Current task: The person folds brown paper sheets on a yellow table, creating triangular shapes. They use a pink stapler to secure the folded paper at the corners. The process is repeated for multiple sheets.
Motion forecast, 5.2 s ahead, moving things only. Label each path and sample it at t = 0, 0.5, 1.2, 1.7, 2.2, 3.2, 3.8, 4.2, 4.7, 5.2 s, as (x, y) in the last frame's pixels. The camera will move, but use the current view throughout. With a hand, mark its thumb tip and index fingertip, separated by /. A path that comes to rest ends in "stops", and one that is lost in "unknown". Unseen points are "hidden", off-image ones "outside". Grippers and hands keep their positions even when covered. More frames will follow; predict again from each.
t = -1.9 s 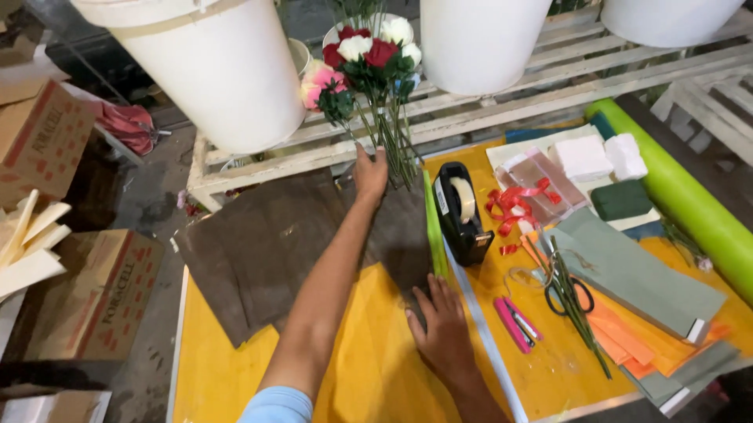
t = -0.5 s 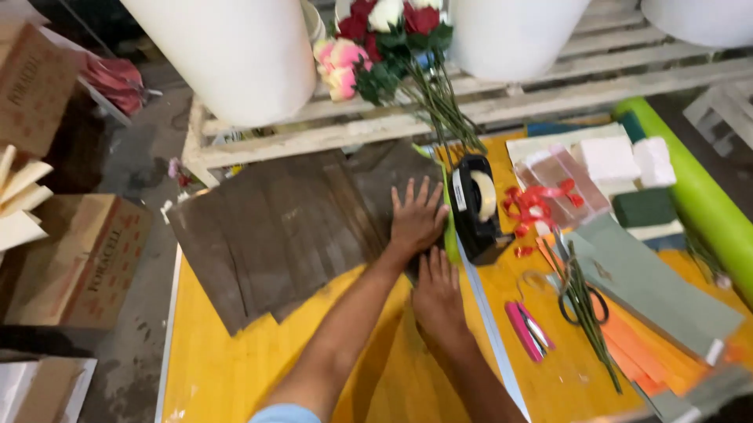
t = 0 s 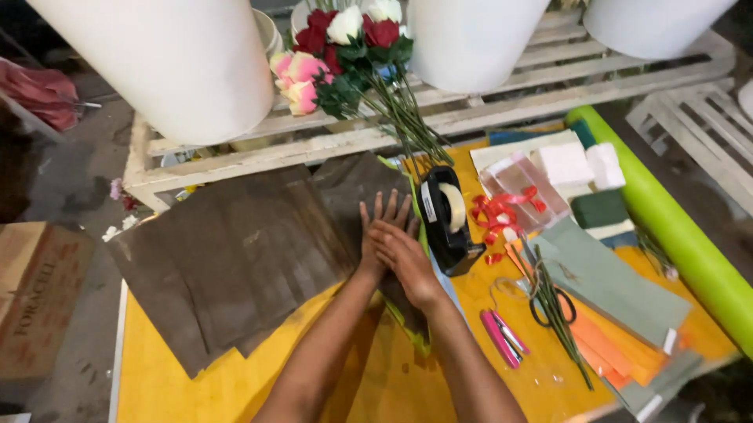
folded brown and green paper triangles: (374, 217) (376, 220) (380, 228) (370, 233) (375, 239) (366, 216) (368, 230) stops
translucent brown paper sheet: (247, 253) (247, 253) (247, 253) (247, 253) (247, 253) (247, 253) (239, 267) (242, 265) (281, 316) (330, 374)
left hand: (416, 226)/(409, 197) (413, 223)/(411, 198) (377, 183)/(364, 162) (424, 265)/(425, 235) (398, 196)/(390, 173) (382, 247)/(364, 213) outside/(209, 419) (169, 382)/(129, 378) (183, 396)/(174, 374) outside/(265, 415)
right hand: (387, 237)/(380, 222) (388, 291)/(398, 256) (386, 289)/(403, 263) (380, 310)/(395, 284) (379, 309)/(397, 280) (378, 296)/(395, 261) (340, 254)/(341, 238) (340, 241)/(345, 223) (407, 329)/(407, 321) (453, 413)/(450, 402)

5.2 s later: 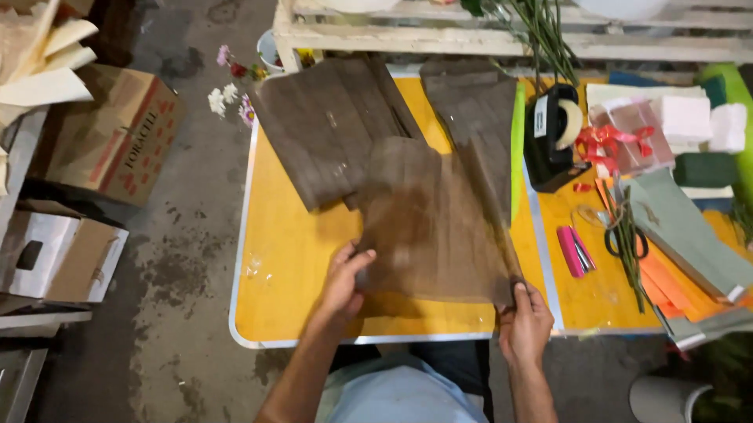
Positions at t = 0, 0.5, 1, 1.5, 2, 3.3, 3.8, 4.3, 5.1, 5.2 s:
translucent brown paper sheet: (433, 221) (415, 242) (408, 251) (405, 261) (404, 263) (397, 266) (403, 276) (406, 270) (411, 257) (411, 254)
left hand: (373, 252)/(368, 243) (352, 271)/(348, 255) (336, 286)/(338, 262) (394, 250)/(390, 231) (347, 239)/(340, 213) (388, 296)/(372, 257) (328, 388)/(344, 304) (330, 346)/(349, 326) (346, 289)/(325, 301) (345, 290)/(326, 303)
right hand: (520, 285)/(516, 279) (504, 295)/(518, 277) (437, 234)/(440, 211) (456, 233)/(461, 212) (460, 236)/(462, 213) (429, 334)/(426, 289) (481, 340)/(483, 294) (472, 355)/(474, 305) (492, 331)/(489, 323) (494, 330)/(488, 326)

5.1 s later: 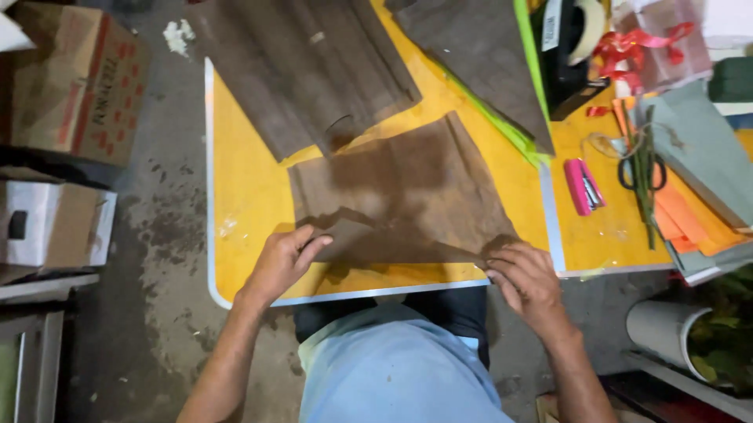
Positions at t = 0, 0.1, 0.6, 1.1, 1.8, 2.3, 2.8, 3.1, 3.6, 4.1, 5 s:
translucent brown paper sheet: (398, 200) (399, 196) (411, 196) (422, 190) (412, 191) (396, 199) (395, 198) (394, 194) (397, 201) stops
left hand: (327, 240)/(306, 253) (326, 240)/(306, 255) (332, 206)/(319, 222) (350, 175)/(338, 179) (421, 215)/(404, 176) (413, 227)/(376, 190) (406, 227)/(369, 190) (409, 227)/(371, 187) (404, 230)/(375, 196) (392, 224)/(368, 189) (398, 230)/(385, 192)
right hand: (487, 274)/(484, 266) (489, 272)/(483, 268) (496, 269)/(499, 242) (497, 272)/(498, 257) (494, 271)/(493, 256) (515, 230)/(513, 220) (511, 234)/(516, 223) (463, 227)/(475, 209) (441, 206)/(444, 183) (420, 212)/(419, 199) (421, 214)/(417, 199)

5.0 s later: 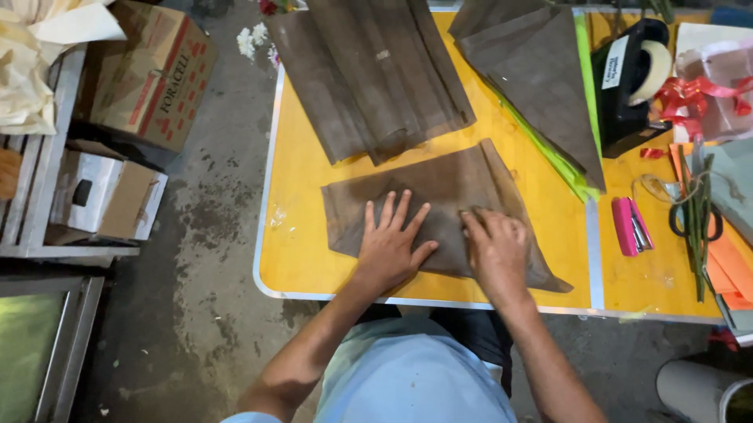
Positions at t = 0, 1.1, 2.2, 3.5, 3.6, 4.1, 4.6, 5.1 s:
translucent brown paper sheet: (438, 219) (430, 212) (437, 212) (446, 212) (445, 207) (441, 212) (437, 213) (473, 214)
left hand: (437, 246)/(429, 208) (427, 246)/(427, 202) (436, 241)/(427, 201) (380, 210)/(354, 151) (418, 216)/(395, 158) (392, 216)/(383, 163) (434, 234)/(427, 193) (425, 233)/(418, 196)
right hand: (463, 233)/(460, 219) (440, 226)/(456, 195) (483, 227)/(497, 194) (444, 216)/(445, 190) (445, 218)/(446, 190) (444, 216)/(445, 190) (446, 218)/(450, 190) (543, 226)/(563, 202)

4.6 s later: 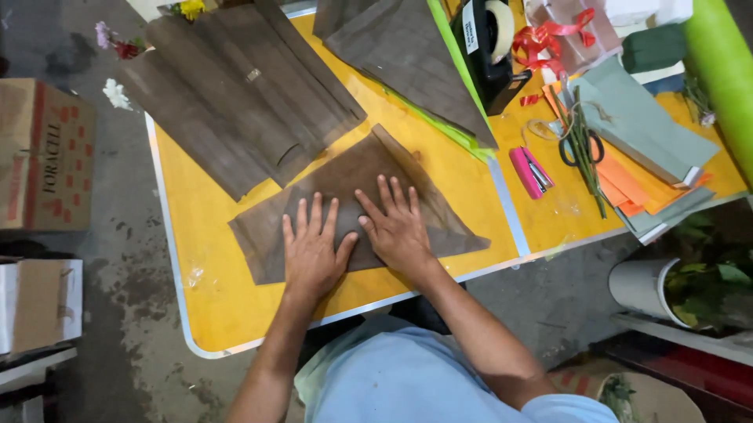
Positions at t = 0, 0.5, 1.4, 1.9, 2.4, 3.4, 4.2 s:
translucent brown paper sheet: (351, 216) (385, 206) (352, 228) (356, 230) stops
left hand: (355, 238)/(336, 200) (347, 239)/(327, 206) (370, 251)/(353, 227) (349, 216)/(336, 183) (338, 212)/(321, 185) (335, 218)/(314, 186) (340, 222)/(344, 209)
right hand: (360, 218)/(355, 190) (450, 197)/(461, 168) (372, 239)/(365, 236) (383, 256)/(372, 243) (485, 236)/(490, 232) (492, 235)/(479, 231) (495, 231)/(489, 221)

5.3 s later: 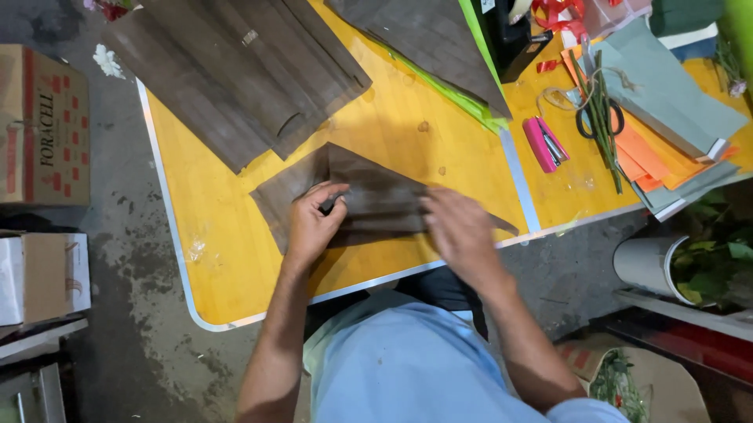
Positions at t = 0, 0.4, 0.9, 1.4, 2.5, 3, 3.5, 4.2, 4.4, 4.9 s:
translucent brown paper sheet: (367, 200) (367, 206) (368, 205) (370, 205) (364, 200) (363, 200) (360, 200) (354, 198) stops
left hand: (341, 200)/(349, 187) (341, 189)/(341, 168) (339, 163)/(338, 150) (336, 164)/(332, 150) (330, 163)/(328, 149) (327, 163)/(325, 150) (323, 164)/(320, 151) (389, 198)/(393, 171) (384, 197)/(382, 164) (394, 219)/(380, 166)
right hand: (434, 215)/(425, 199) (413, 219)/(402, 199) (427, 222)/(427, 194) (470, 193)/(462, 183) (383, 236)/(376, 232) (378, 231)/(371, 219) (375, 240)/(368, 234) (377, 243)/(377, 233) (378, 240)/(370, 232) (468, 200)/(476, 165)

